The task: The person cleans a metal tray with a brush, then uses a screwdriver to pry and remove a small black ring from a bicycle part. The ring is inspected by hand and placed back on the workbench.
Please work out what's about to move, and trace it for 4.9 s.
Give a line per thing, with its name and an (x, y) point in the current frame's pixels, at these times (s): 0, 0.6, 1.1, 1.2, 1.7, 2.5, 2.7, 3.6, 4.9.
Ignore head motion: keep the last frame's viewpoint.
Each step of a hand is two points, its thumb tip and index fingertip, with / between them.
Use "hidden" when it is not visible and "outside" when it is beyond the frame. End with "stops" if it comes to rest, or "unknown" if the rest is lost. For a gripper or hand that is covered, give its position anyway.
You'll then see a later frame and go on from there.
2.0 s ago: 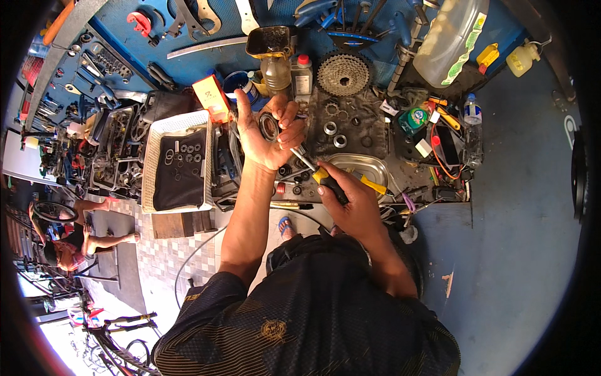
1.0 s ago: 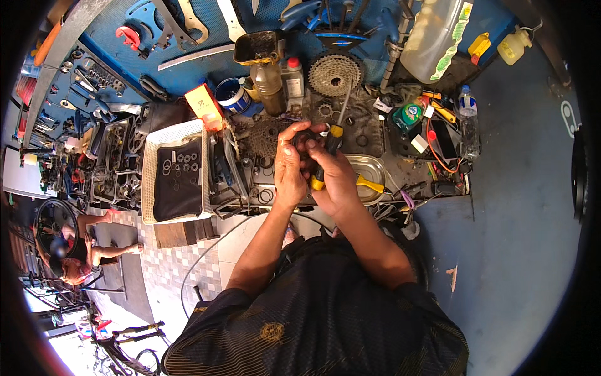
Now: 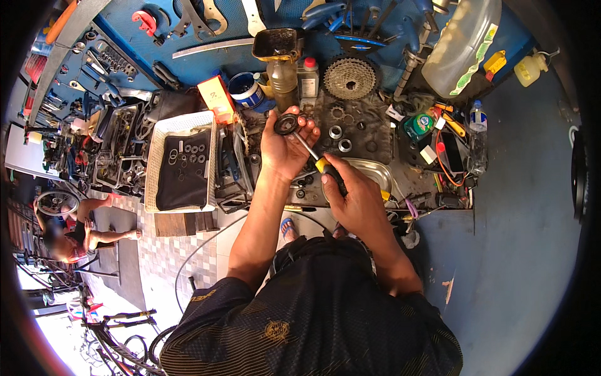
left hand: (271, 111)/(294, 111) (258, 101)/(286, 108) (258, 99)/(292, 105) (253, 98)/(287, 102) (268, 103)/(286, 106) (274, 102)/(288, 108) (276, 102)/(290, 108) (284, 107)/(301, 115) (283, 115)/(301, 120)
right hand: (327, 178)/(330, 155) (313, 180)/(320, 153) (315, 174)/(321, 147) (317, 178)/(322, 150) (318, 183)/(323, 155) (319, 181)/(324, 152) (317, 179)/(321, 149) (321, 184)/(325, 158) (319, 182)/(321, 160)

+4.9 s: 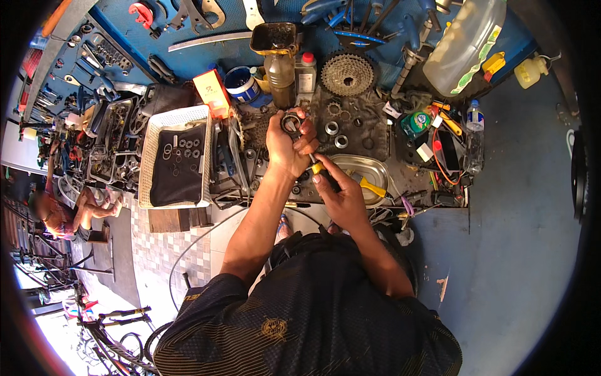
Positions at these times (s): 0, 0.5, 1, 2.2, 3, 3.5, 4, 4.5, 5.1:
yellow and black screwdriver: (316, 165) (322, 166) (328, 178) (380, 202) (401, 166) stops
black ring-shaped bearing cup: (291, 123) (299, 125) (311, 144) (331, 154) (338, 168) (326, 160) (332, 166) (328, 167) (323, 163)
thin black ring: hidden hidden hidden hidden hidden (356, 177) hidden hidden (351, 191)
left hand: (280, 110)/(299, 115) (282, 108)/(308, 114) (279, 114)/(327, 135) (329, 136)/(339, 146) (333, 158)/(343, 158) (316, 145)/(333, 152) (322, 148)/(336, 158) (322, 151)/(331, 162) (310, 147)/(329, 156)
right hand: (316, 178)/(318, 155) (320, 180)/(325, 159) (322, 192)/(327, 170) (376, 211)/(382, 201) (349, 173)/(352, 162) (357, 176)/(361, 171) (337, 166)/(342, 157) (333, 167)/(337, 162) (362, 165)/(368, 162)

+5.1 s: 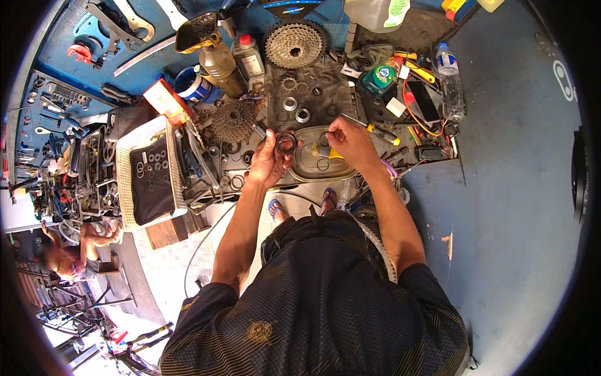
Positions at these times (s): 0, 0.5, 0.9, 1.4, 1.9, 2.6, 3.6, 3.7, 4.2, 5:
black ring-shaped bearing cup: (285, 143) (297, 148) (307, 154) (305, 149) (302, 147) (302, 146) (312, 136) (316, 133) (306, 135) (307, 126)
yellow-handled brush: (332, 152) (332, 152) (335, 153) (347, 144) (353, 144) (366, 138) (371, 147) stops
left hand: (267, 129)/(291, 133) (298, 145)/(298, 139) (305, 151)/(305, 144) (298, 152)/(304, 142) (297, 147)/(302, 138) (300, 144)/(300, 139) (305, 144)/(306, 121) (308, 146)/(308, 120) (294, 146)/(294, 121) (294, 140)/(294, 118)
right hand: (328, 136)/(333, 131) (336, 134)/(338, 130) (341, 155)/(343, 145) (356, 155)/(360, 144) (361, 156)/(364, 145) (375, 149)/(378, 137) (344, 142)/(346, 132) (316, 139)/(315, 128) (298, 135)/(294, 131) (298, 128)/(295, 127)

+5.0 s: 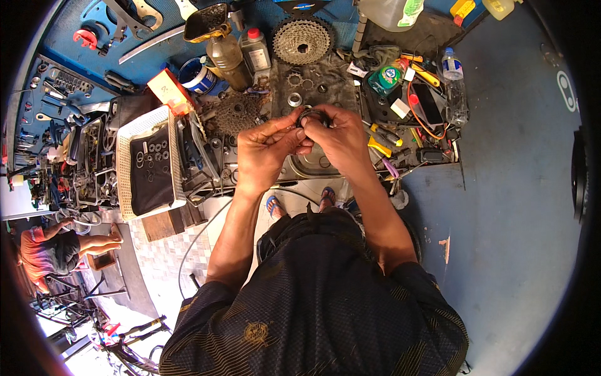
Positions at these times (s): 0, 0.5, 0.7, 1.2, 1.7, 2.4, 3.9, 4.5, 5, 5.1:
black ring-shaped bearing cup: (313, 121) (314, 122) (308, 121) (307, 120) (310, 118) (303, 118) (294, 112) (305, 130) stops
left hand: (300, 134)/(300, 112) (299, 132)/(301, 112) (293, 129)/(294, 110) (290, 123)/(292, 108) (300, 125)/(300, 108) (281, 119)/(286, 105) (273, 109)/(283, 99) (275, 113)/(296, 110) (277, 124)/(295, 106) (289, 132)/(294, 104)
right hand: (304, 122)/(301, 122) (302, 121)/(299, 124) (302, 117)/(297, 124) (305, 110)/(297, 120) (307, 109)/(296, 109) (298, 114)/(291, 115) (299, 122)/(296, 92) (322, 129)/(316, 108) (324, 135)/(320, 115) (321, 134)/(317, 116)

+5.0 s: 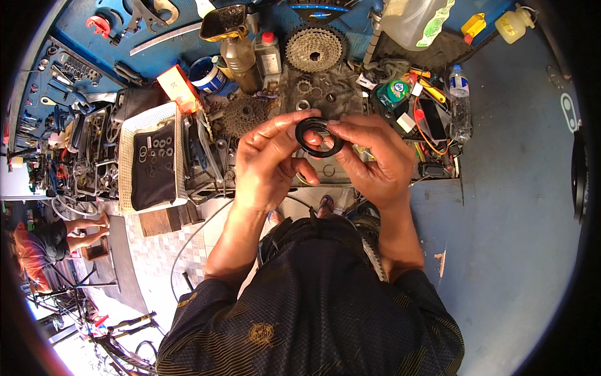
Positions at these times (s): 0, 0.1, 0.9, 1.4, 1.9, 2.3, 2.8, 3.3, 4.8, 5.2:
black ring-shaped bearing cup: (319, 137) (320, 138) (306, 138) (315, 139) (311, 131) (316, 128) (317, 125) (316, 122) (311, 119) (301, 106)
left hand: (291, 131)/(309, 114) (302, 140)/(309, 112) (307, 134)/(306, 112) (295, 145)/(289, 117) (291, 141)/(289, 119) (292, 138)/(291, 118) (295, 132)/(294, 115) (296, 127)/(296, 112) (291, 121)/(290, 106) (277, 111)/(275, 95)
right hand: (336, 145)/(335, 125) (334, 144)/(332, 127) (322, 148)/(325, 125) (322, 143)/(328, 124) (308, 146)/(319, 123) (307, 143)/(318, 122) (306, 134)/(317, 117) (298, 132)/(312, 112) (309, 119)/(313, 85) (299, 117)/(306, 69)

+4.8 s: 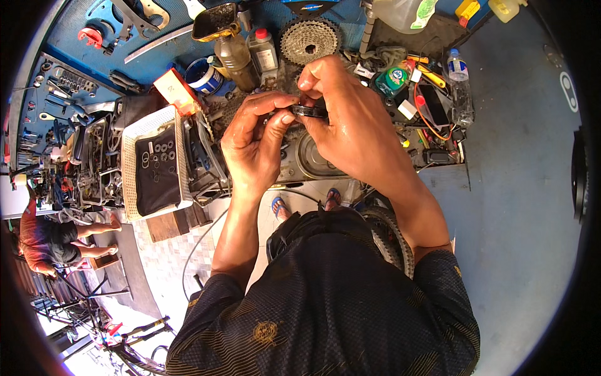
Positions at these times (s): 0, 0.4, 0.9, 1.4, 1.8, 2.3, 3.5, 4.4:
black ring-shaped bearing cup: (309, 111) (298, 98) (293, 101) (293, 103) (293, 105) (278, 93) (271, 98) (274, 102)
left hand: (289, 114)/(287, 99) (274, 105)/(271, 89) (268, 110)/(264, 94) (269, 112)/(265, 97) (271, 112)/(267, 98) (256, 105)/(254, 87) (249, 112)/(246, 100) (253, 115)/(250, 102)
right hand: (308, 111)/(309, 76) (297, 110)/(299, 60) (293, 107)/(294, 60) (291, 109)/(291, 70) (292, 110)/(290, 74) (280, 106)/(281, 54) (274, 101)/(265, 59) (277, 107)/(267, 76)

